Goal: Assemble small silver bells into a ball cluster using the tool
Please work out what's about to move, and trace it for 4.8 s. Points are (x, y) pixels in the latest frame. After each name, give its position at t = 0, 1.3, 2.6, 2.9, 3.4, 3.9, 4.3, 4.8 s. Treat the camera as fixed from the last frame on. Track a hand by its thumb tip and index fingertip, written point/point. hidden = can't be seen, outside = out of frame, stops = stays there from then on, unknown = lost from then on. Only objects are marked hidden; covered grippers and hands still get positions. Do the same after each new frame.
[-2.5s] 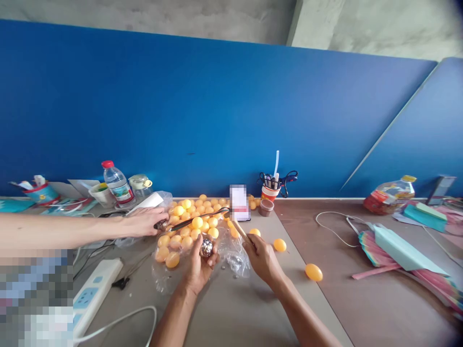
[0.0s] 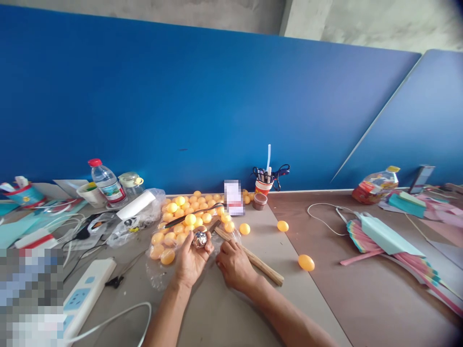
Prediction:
silver bell ball cluster: (200, 238) (216, 238) (218, 240) stops
left hand: (194, 231)/(203, 230) (212, 237)/(214, 230) (219, 240)/(219, 234) stops
right hand: (221, 263)/(218, 264) (226, 247)/(228, 251) (223, 245)/(226, 249) (224, 246)/(227, 249) (223, 246)/(227, 250) (223, 247)/(227, 251) (223, 247)/(229, 251) (223, 245)/(228, 246)

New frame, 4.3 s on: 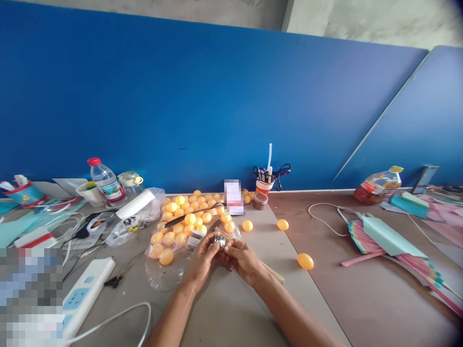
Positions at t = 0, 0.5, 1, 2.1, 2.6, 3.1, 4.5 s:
silver bell ball cluster: (220, 242) (219, 242) (219, 242) (219, 242) (219, 243) (219, 241) (202, 240)
wooden-handled hammer: (248, 254) (248, 254) (248, 254) (248, 254) (248, 254) (248, 254) (238, 232)
left hand: (220, 242)/(221, 235) (219, 241)/(219, 234) (218, 241)/(218, 233) (218, 241)/(218, 234) (219, 242)/(219, 235) (218, 241)/(218, 232) (194, 229)/(205, 234)
right hand: (223, 247)/(229, 251) (222, 245)/(228, 247) (223, 245)/(227, 251) (223, 245)/(229, 251) (221, 245)/(227, 253) (226, 240)/(232, 247) (243, 236)/(240, 243)

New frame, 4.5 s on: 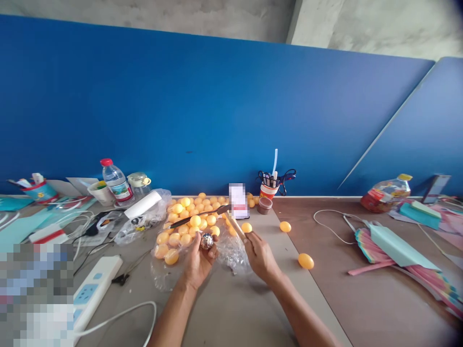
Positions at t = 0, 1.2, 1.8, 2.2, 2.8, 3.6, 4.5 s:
silver bell ball cluster: (207, 241) (198, 239) (204, 235) (204, 232) (207, 235) (214, 238) (224, 243)
wooden-handled hammer: (242, 235) (241, 237) (247, 248) (252, 257) stops
left hand: (200, 230)/(210, 236) (187, 228)/(201, 234) (205, 235)/(206, 227) (202, 233)/(205, 227) (202, 234)/(208, 235) (209, 235)/(217, 236) (222, 244)/(228, 239)
right hand: (247, 239)/(244, 246) (242, 240)/(244, 249) (243, 244)/(242, 241) (233, 273)/(229, 275) (237, 271)/(234, 279) (241, 243)/(242, 249) (230, 250)/(232, 254)

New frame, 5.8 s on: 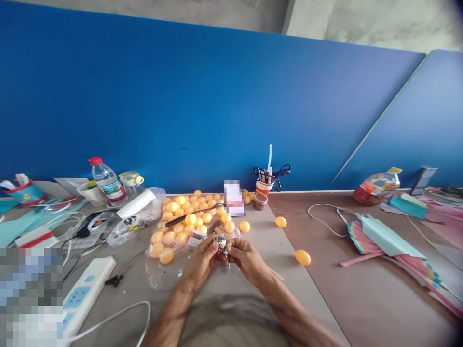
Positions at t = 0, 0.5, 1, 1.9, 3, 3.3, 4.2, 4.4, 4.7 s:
silver bell ball cluster: (221, 244) (221, 244) (222, 243) (218, 241) (210, 236) stops
left hand: (219, 242)/(225, 239) (221, 244)/(227, 240) (219, 242)/(223, 234) (217, 246)/(217, 235) (209, 238)/(208, 228) (209, 239)/(208, 227) (211, 239)/(209, 230) stops
right hand: (225, 248)/(228, 251) (226, 248)/(232, 250) (231, 242)/(235, 247) (229, 244)/(232, 248) (232, 261)/(221, 260) (229, 259)/(221, 257) (228, 257)/(223, 260) (228, 258)/(222, 261) (233, 258)/(233, 259)

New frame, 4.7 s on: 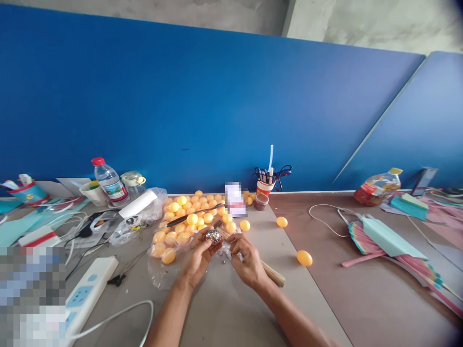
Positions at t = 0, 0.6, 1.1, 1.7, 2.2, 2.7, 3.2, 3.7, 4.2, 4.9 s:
silver bell ball cluster: (213, 236) (219, 240) (223, 244) (223, 245) (224, 246) (225, 246) (216, 236) (212, 236) (211, 235) (219, 242)
left hand: (213, 240)/(212, 230) (219, 243)/(219, 234) (224, 247)/(224, 236) (227, 249)/(226, 240) (226, 251)/(226, 242) (227, 250)/(229, 242) (217, 240)/(217, 231) (208, 235)/(209, 231) (208, 234)/(209, 231) (220, 241)/(220, 236)
right hand: (234, 258)/(234, 259) (234, 239)/(234, 243) (230, 245)/(232, 248) (230, 250)/(230, 250) (231, 251)/(233, 251) (232, 252)/(234, 253) (236, 241)/(237, 241) (229, 265)/(224, 264) (229, 262)/(224, 265) (231, 244)/(232, 248)

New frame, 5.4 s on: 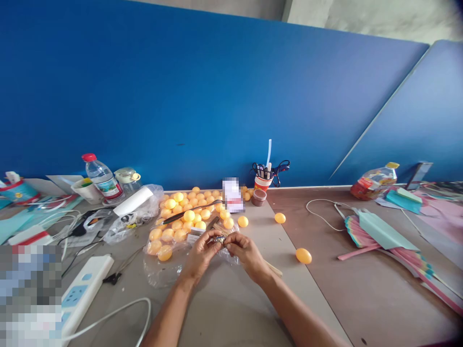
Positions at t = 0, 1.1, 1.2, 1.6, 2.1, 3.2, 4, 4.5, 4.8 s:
silver bell ball cluster: (218, 240) (221, 241) (221, 241) (221, 241) (215, 237) (204, 232) (194, 233) stops
wooden-handled hammer: (246, 249) (246, 249) (246, 249) (246, 249) (245, 247) (242, 241) (228, 247) (232, 242) (233, 241)
left hand: (221, 242)/(221, 236) (225, 244)/(224, 238) (225, 244)/(224, 238) (225, 244)/(224, 237) (220, 243)/(215, 227) (198, 225)/(208, 232) (189, 225)/(195, 236) stops
right hand: (227, 245)/(225, 245) (228, 247)/(230, 247) (228, 247)/(230, 247) (228, 247)/(230, 246) (240, 241)/(236, 238) (241, 236)/(236, 238) (230, 246)/(233, 255) (234, 244)/(235, 253) (235, 243)/(234, 251)

